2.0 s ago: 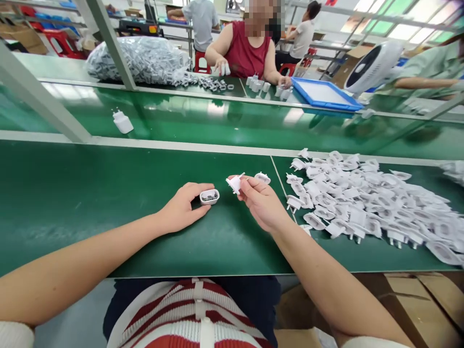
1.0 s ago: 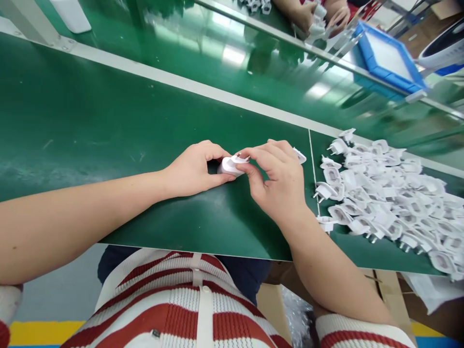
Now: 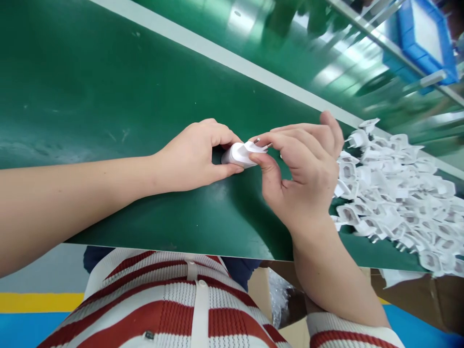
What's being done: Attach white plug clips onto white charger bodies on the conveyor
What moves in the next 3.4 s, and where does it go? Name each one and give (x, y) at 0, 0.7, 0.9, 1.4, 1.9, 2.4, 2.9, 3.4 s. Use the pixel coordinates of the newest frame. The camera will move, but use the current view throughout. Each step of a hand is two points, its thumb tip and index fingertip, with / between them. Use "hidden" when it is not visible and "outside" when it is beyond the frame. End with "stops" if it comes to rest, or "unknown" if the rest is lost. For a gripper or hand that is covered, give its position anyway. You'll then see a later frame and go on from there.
white charger body: (234, 157) (235, 157) (236, 156) (236, 157) (234, 156) (233, 155) (246, 162) (248, 165)
white two-pin plug clip: (248, 151) (248, 151) (250, 148) (253, 150) (247, 151) (246, 149) (256, 130) (250, 194)
left hand: (248, 168)/(241, 158) (245, 165)/(239, 160) (246, 165)/(239, 161) (248, 168)/(240, 159) (248, 168)/(240, 159) (245, 168)/(242, 156) (275, 170)/(263, 164) (244, 174)/(274, 178)
right hand: (258, 150)/(252, 147) (260, 147)/(251, 148) (259, 146)/(250, 146) (264, 148)/(260, 145) (258, 148)/(252, 149) (258, 148)/(252, 146) (247, 204)/(307, 123) (267, 172)/(285, 164)

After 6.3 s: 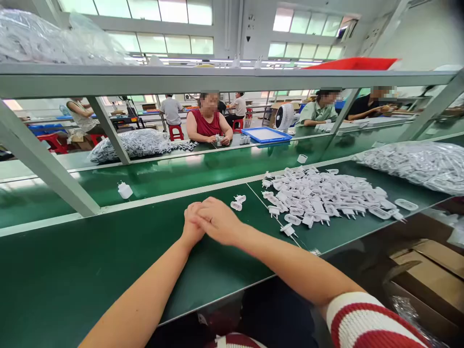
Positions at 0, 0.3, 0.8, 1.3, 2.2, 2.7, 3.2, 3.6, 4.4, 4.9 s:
white two-pin plug clip: hidden hidden hidden hidden hidden (239, 193) (239, 193) (207, 207) (215, 203) (215, 205)
bunch of white plug clips: hidden hidden (287, 176) (275, 182) (249, 194) (261, 192) (246, 208) (236, 214) stops
left hand: (209, 215)/(208, 210) (209, 214)/(209, 208) (218, 211)/(211, 206) (220, 212)/(214, 206) (216, 209)/(213, 207) (216, 208)/(215, 208) (213, 206)/(214, 208) (207, 213)/(206, 200) (215, 210)/(212, 199) (211, 201)/(213, 205)
right hand: (194, 221)/(197, 229) (229, 193)/(232, 191) (292, 163)/(298, 165) unknown

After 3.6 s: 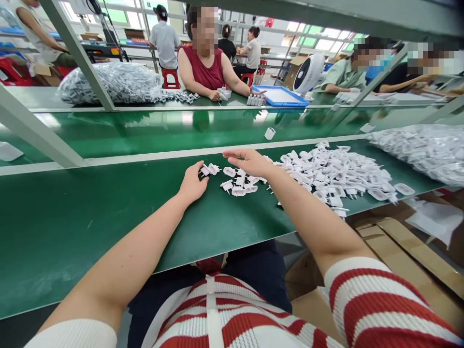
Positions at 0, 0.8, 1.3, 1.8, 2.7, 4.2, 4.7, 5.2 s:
white charger body: (270, 133) (270, 133) (270, 133) (270, 133) (231, 127) (201, 196) stops
white two-pin plug clip: (205, 170) (217, 166) (216, 169) (217, 178) (211, 202) (205, 190) stops
left hand: (206, 176)/(205, 163) (218, 174)/(216, 161) (214, 163)/(214, 168) (201, 154)/(211, 164) (233, 134)/(230, 131) (206, 200)/(202, 195) stops
right hand: (227, 161)/(220, 155) (222, 163)/(219, 161) (221, 165)/(216, 159) (221, 170)/(221, 172) (212, 208)/(208, 206) (204, 189)/(202, 186) stops

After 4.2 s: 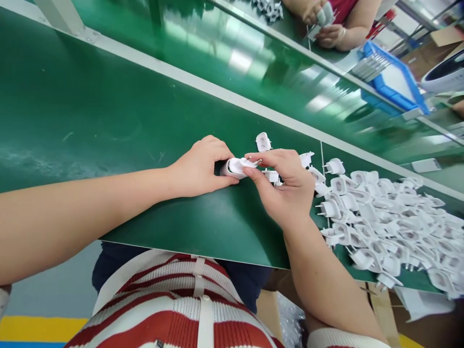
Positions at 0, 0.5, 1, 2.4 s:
white charger body: (231, 169) (230, 169) (229, 170) (196, 17)
white two-pin plug clip: (241, 164) (240, 164) (239, 165) (186, 13)
left hand: (238, 181)/(235, 171) (239, 181)/(234, 172) (239, 180)/(235, 171) (202, 59)/(178, 22)
right hand: (248, 167)/(247, 161) (248, 165)/(246, 162) (245, 165)/(242, 163) (261, 167)/(247, 162)

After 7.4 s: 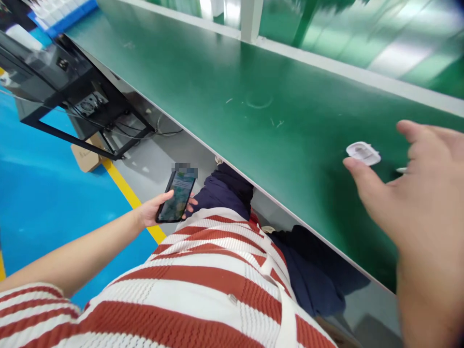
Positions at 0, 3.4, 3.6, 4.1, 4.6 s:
white charger body: (398, 2) (398, 2) (398, 2) (397, 29) (371, 138)
white two-pin plug clip: (362, 153) (357, 154) (353, 158) (454, 122) (430, 127)
left hand: (176, 193)/(193, 197) (278, 156)/(271, 148) (348, 54)/(322, 40) (370, 56)/(367, 48) (353, 164)/(375, 133)
right hand: (348, 162)/(389, 130) (354, 160)/(356, 150) (352, 158)/(354, 143) outside/(424, 121) (412, 132)/(398, 122)

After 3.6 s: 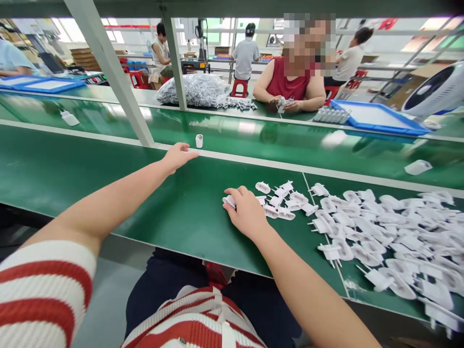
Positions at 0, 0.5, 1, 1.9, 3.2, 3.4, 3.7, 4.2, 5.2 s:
white charger body: (199, 141) (210, 147) (217, 199) (216, 198) (212, 200) (212, 193) (207, 185) (206, 187) (209, 192)
white two-pin plug clip: (229, 202) (238, 184) (232, 189) (226, 194) (219, 198) (222, 193) (218, 201) (220, 187) (217, 184)
left hand: (200, 155)/(189, 147) (212, 152)/(210, 148) (226, 209)/(227, 188) (225, 208)/(226, 201) (226, 207)/(224, 205) (222, 200)/(226, 195) (211, 190)/(221, 186) (218, 198)/(218, 184) (220, 205)/(219, 192)
right hand: (228, 203)/(226, 194) (241, 177)/(234, 183) (226, 193)/(224, 188) (230, 196)/(223, 184) (224, 197)/(215, 193) unknown

